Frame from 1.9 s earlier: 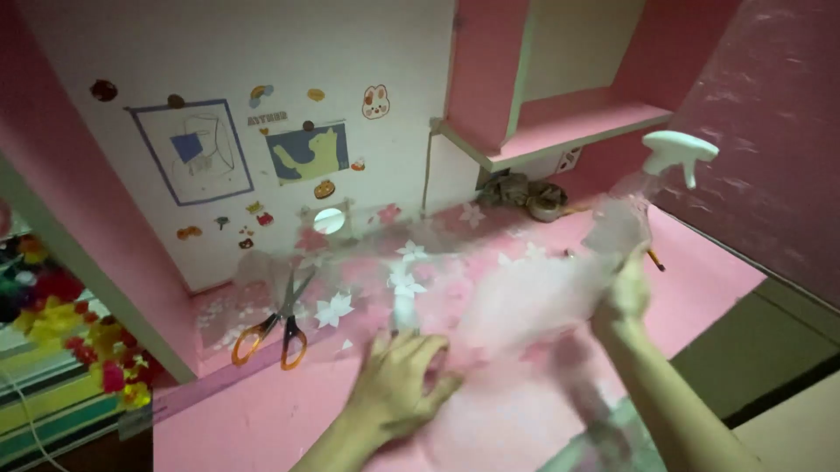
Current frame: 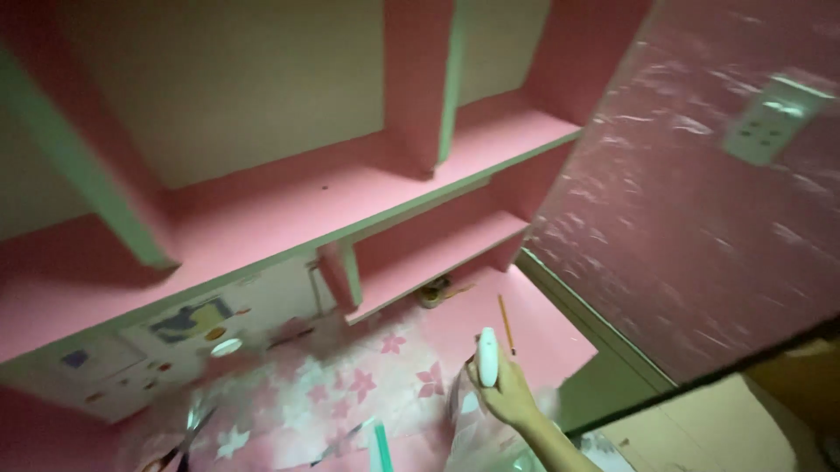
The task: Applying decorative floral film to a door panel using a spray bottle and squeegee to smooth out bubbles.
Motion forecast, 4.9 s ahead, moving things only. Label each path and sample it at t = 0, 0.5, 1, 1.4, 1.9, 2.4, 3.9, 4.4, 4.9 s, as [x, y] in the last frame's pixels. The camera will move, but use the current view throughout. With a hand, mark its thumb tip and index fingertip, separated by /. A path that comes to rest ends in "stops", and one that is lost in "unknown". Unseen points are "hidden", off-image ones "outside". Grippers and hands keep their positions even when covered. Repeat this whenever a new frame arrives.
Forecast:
clear spray bottle with white trigger: [486, 371] [597, 470] outside outside outside hidden hidden hidden hidden
white squeegee with teal blade: hidden [524, 357] outside outside outside hidden hidden hidden hidden
cut piece of translucent floral film: [483, 433] outside outside outside outside hidden hidden hidden hidden
right hand: [472, 368]/[476, 343] [579, 445]/[597, 442] outside outside outside unknown

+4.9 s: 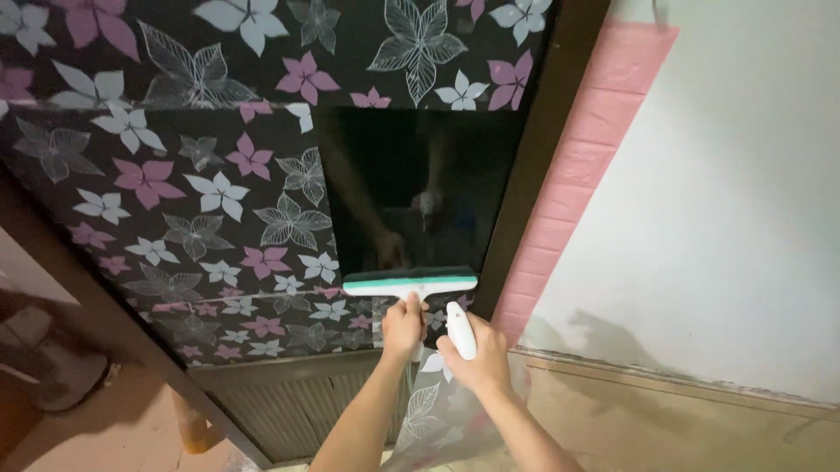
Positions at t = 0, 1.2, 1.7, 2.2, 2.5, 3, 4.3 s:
clear spray bottle with white trigger: [459, 340] [464, 334] [455, 383] outside outside hidden hidden
white squeegee with teal blade: [412, 292] [419, 293] [419, 366] outside outside outside hidden
cut piece of translucent floral film: [446, 417] [451, 410] [450, 461] outside outside hidden hidden
left hand: [413, 292]/[427, 313] [419, 293]/[434, 311] [434, 396]/[423, 401] outside outside unknown
right hand: [449, 339]/[458, 337] [453, 332]/[460, 328] [446, 383]/[452, 362] outside outside unknown

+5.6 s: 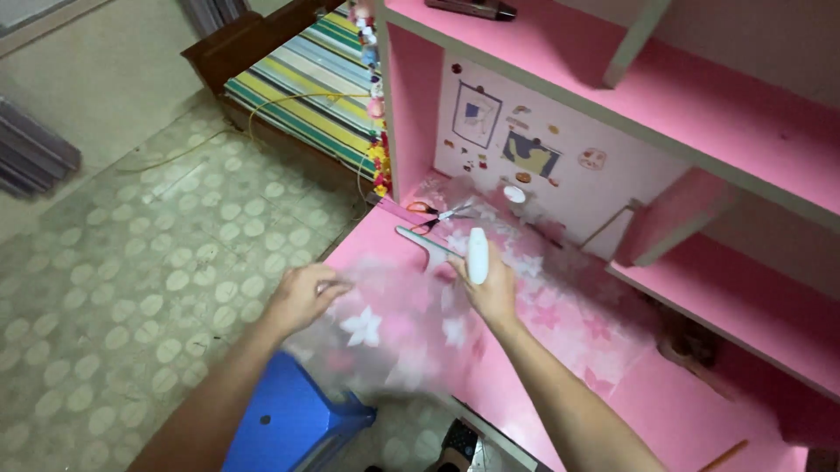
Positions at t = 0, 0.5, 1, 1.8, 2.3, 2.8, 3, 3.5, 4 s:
clear spray bottle with white trigger: [476, 265] [470, 279] [463, 278] stops
cut piece of translucent floral film: [387, 328] [425, 391] [476, 400] [597, 407] [590, 395] [567, 385] [561, 361] [546, 347] [562, 315]
translucent purple ruler: [396, 211] [396, 211] [396, 211] [396, 211] [396, 211] [396, 211] [407, 213] [382, 215] [434, 169]
left hand: [348, 287]/[347, 285] [399, 326]/[404, 323] [453, 361]/[446, 360] [483, 385]/[495, 341] [390, 326]/[395, 327] [385, 230]/[397, 216] [377, 233]/[391, 219] [356, 229]/[352, 230] [390, 185]/[377, 183]
right hand: [450, 256]/[474, 249] [460, 302]/[478, 279] [506, 394]/[510, 386] [575, 358]/[595, 371] [585, 355]/[578, 335] [542, 326]/[547, 325] [522, 303]/[522, 275] [536, 273]/[553, 278] [523, 253]/[535, 204]

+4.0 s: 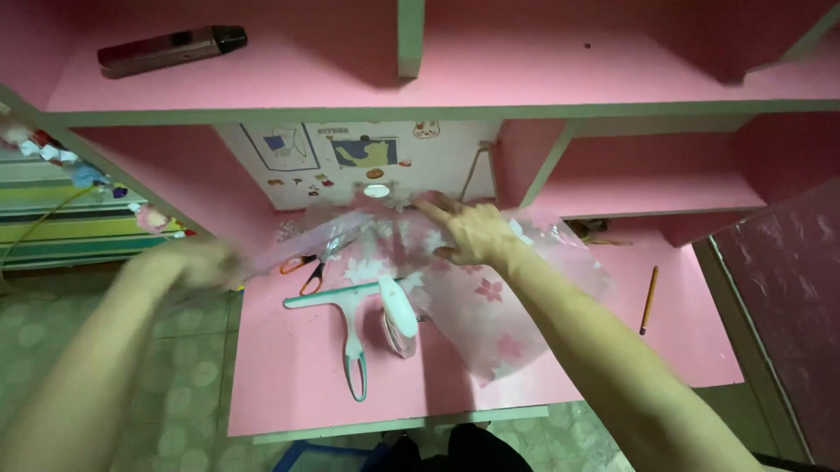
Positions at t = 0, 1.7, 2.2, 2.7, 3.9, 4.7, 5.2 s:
clear spray bottle with white trigger: [398, 319] [398, 319] [398, 319] [398, 319] outside hidden hidden
cut piece of translucent floral film: [505, 288] [511, 259] [487, 261] [448, 234] [304, 460] outside hidden
translucent purple ruler: [295, 249] [391, 208] [360, 220] [319, 243] outside hidden hidden
right hand: [435, 254]/[415, 200] [464, 208]/[462, 196] [448, 215]/[452, 200] [406, 226]/[402, 197] outside unknown

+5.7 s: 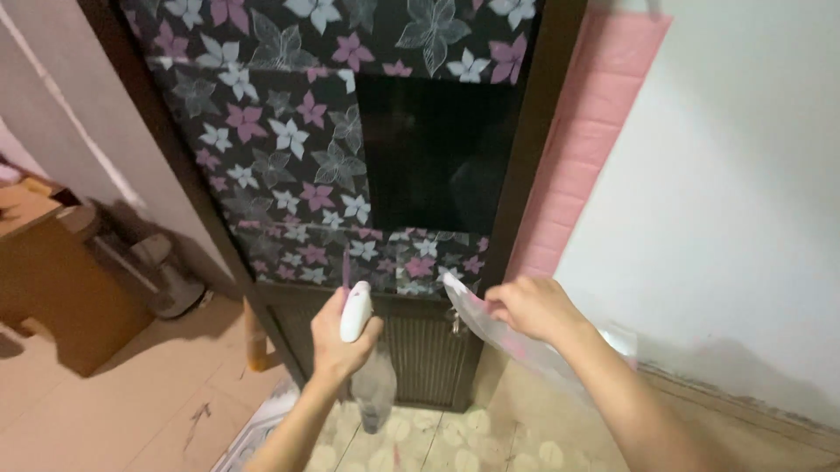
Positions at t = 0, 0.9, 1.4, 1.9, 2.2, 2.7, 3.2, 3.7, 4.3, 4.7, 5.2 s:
cut piece of translucent floral film: [538, 347] [421, 323] [374, 296] [405, 281] [418, 273] [436, 267] [401, 244] [425, 157] [430, 150] [428, 147] [377, 153]
translucent purple ruler: [346, 273] hidden hidden hidden [235, 277] [323, 268] [322, 170] [372, 82] [370, 76] [365, 70] [326, 48]
left hand: [374, 324]/[360, 310] outside unknown
right hand: [499, 317]/[492, 304] [435, 311]/[439, 300] [397, 275]/[393, 272] [433, 246]/[437, 248] [429, 240]/[440, 242] [456, 253]/[461, 239] [467, 218]/[472, 207] [499, 126]/[514, 127] [502, 105]/[514, 105] [499, 101]/[512, 102] [495, 140]/[522, 119]

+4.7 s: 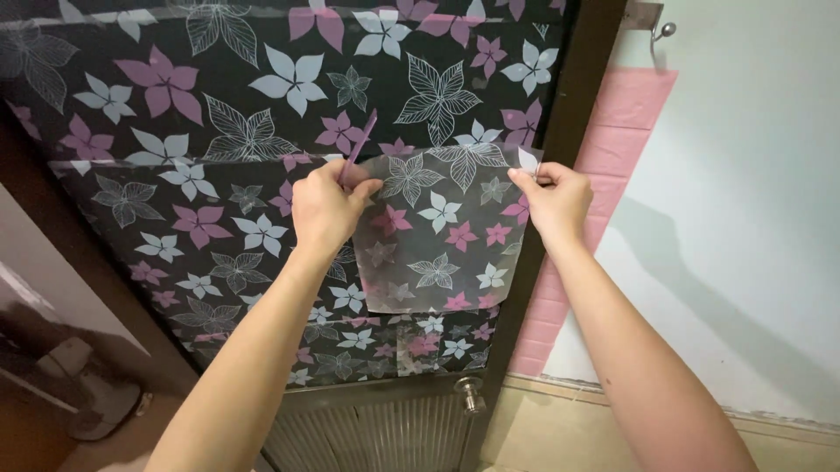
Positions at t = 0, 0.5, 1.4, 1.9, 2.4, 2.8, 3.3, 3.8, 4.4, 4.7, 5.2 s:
cut piece of translucent floral film: [440, 232] [405, 270] [452, 279] [440, 227] [442, 252] [436, 249] [435, 235] [435, 237] [444, 264] [437, 243] [437, 237]
translucent purple ruler: [354, 155] [325, 150] [357, 160] [341, 140] [333, 152] [339, 150] [341, 139] [333, 137] [344, 136] stops
left hand: [380, 188]/[366, 187] [377, 218]/[370, 207] [371, 219]/[355, 201] [351, 173]/[344, 171] [348, 178]/[343, 182] [356, 172]/[354, 171] [357, 165]/[345, 166] [353, 173]/[346, 176] [361, 178]/[349, 181] [353, 177]/[347, 177] [354, 175]/[347, 174]
right hand: [513, 172]/[526, 172] [515, 215]/[539, 188] [489, 209]/[488, 200] [515, 175]/[518, 173] [522, 195]/[524, 196] [518, 188]/[517, 186] [520, 179]/[521, 180] [526, 186]/[529, 188] [530, 188]/[532, 187] [520, 185]/[522, 184] [520, 181]/[522, 181]

